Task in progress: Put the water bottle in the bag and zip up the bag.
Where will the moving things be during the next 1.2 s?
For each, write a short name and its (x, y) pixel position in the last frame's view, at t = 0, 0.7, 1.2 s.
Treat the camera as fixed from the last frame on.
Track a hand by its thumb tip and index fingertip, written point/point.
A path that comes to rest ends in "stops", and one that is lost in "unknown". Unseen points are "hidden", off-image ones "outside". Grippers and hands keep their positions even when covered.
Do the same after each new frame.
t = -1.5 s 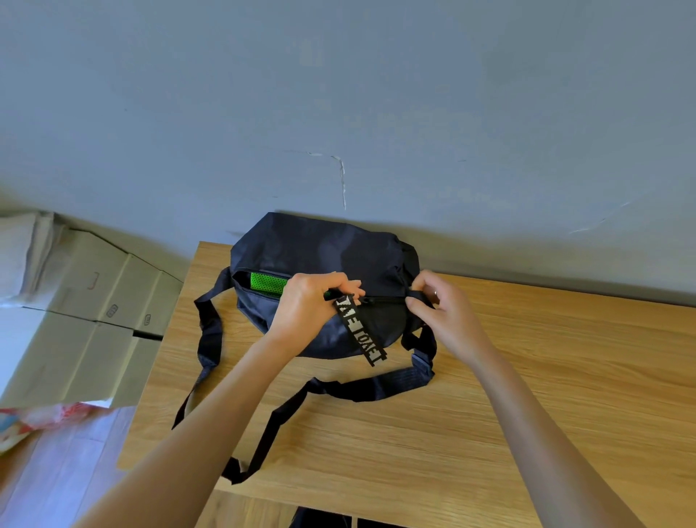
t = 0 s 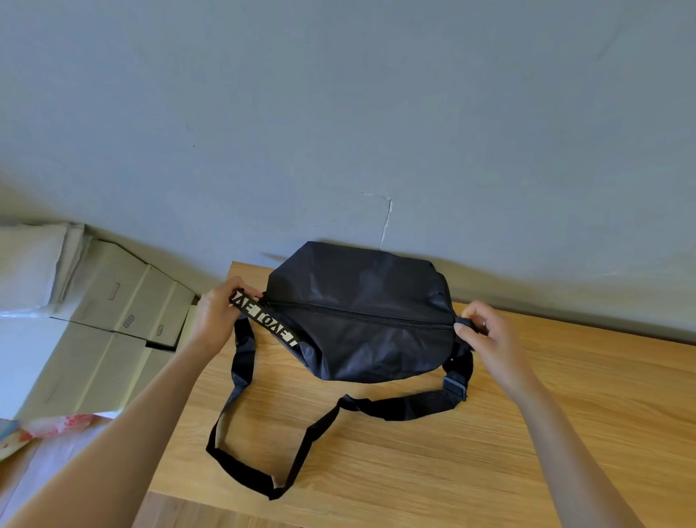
black shoulder bag with lettered zipper pull: (361, 312) (395, 324) (510, 344)
left hand: (244, 308)/(255, 300) (319, 337)/(309, 274) (431, 357)/(419, 285)
right hand: (453, 325)/(461, 334) (460, 333)/(464, 308) (586, 354)/(584, 331)

